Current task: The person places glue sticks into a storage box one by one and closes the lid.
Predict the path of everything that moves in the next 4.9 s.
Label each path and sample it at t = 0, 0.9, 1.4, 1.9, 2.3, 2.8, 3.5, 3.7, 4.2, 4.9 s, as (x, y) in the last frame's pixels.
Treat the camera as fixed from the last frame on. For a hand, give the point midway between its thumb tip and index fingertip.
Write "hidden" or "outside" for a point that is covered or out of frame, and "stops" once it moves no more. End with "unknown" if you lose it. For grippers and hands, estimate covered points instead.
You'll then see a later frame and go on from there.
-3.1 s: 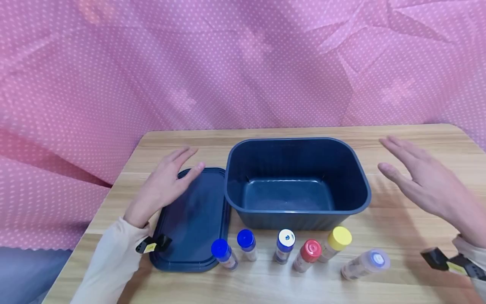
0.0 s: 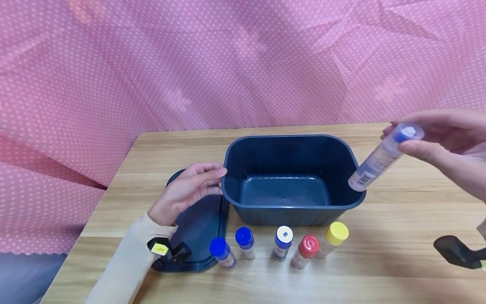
clear-capped glue bottle: hidden (341, 157) (326, 162) (317, 168) stops

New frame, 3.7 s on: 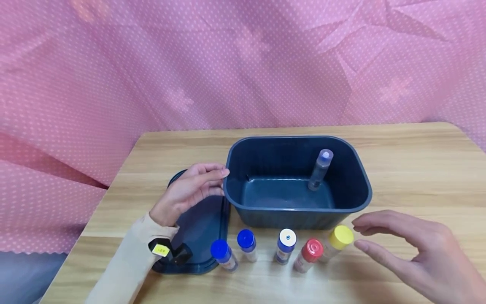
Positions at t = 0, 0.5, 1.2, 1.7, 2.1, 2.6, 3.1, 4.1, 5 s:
yellow-capped glue bottle: (336, 243) (337, 242) (343, 240) (349, 218) (355, 197) (363, 169) (341, 181) (332, 193) (329, 195)
right hand: (352, 235) (336, 241) (347, 234) unknown

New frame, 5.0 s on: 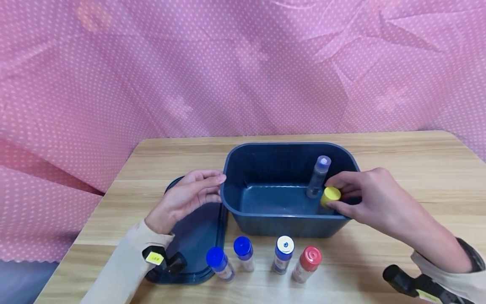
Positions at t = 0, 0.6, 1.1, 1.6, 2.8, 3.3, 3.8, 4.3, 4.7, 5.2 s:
red-capped glue bottle: (306, 265) (306, 265) (306, 265) (306, 265) (312, 261) (321, 247) (326, 240) (329, 227) (342, 203) (343, 184)
right hand: (321, 199) (337, 196) (368, 227) (314, 254) (313, 251) (323, 239) (333, 232) (337, 215) (355, 187) (358, 168)

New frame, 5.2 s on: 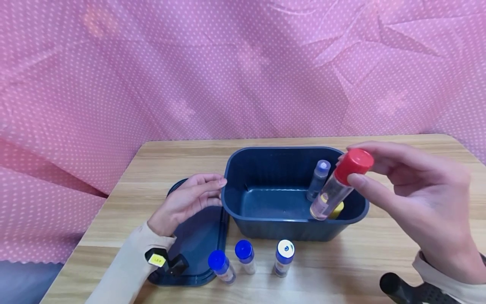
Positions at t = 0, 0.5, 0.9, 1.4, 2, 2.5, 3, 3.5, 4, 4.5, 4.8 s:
red-capped glue bottle: (341, 185) (337, 179) (333, 177) (325, 175) (320, 180) (317, 182) (311, 187) (305, 190) (301, 195) stops
right hand: (354, 169) (350, 164) (346, 162) (333, 159) (325, 162) (320, 165) (313, 171) (304, 178) (296, 184) stops

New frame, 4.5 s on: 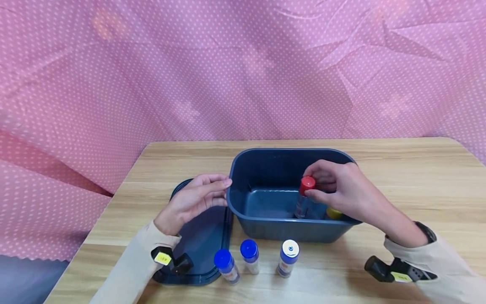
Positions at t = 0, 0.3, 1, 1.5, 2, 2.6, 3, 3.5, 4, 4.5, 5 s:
blue-capped glue bottle: (226, 265) (226, 265) (226, 265) (226, 265) (226, 265) (226, 265) (226, 265) (226, 267) (226, 265) (217, 256) (214, 226)
left hand: (228, 183) (229, 182) (229, 182) (228, 185) (228, 185) (208, 202) (217, 249) (229, 263) (228, 263) (219, 246) (212, 213)
right hand: (302, 187) (303, 188) (305, 186) (363, 178) (364, 195) (364, 201) stops

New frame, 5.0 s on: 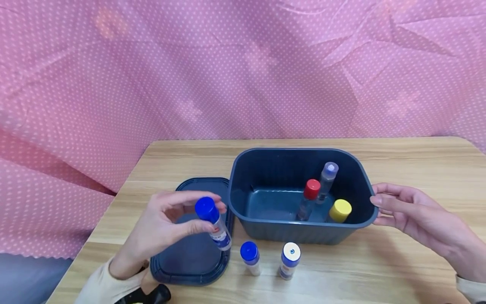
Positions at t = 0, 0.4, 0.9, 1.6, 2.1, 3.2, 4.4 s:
blue-capped glue bottle: (214, 225) (219, 205) (224, 191) (245, 175) (248, 175) (259, 179) (260, 181)
left hand: (212, 211) (217, 188) (223, 170) (245, 161) (248, 161) (257, 166) (262, 171)

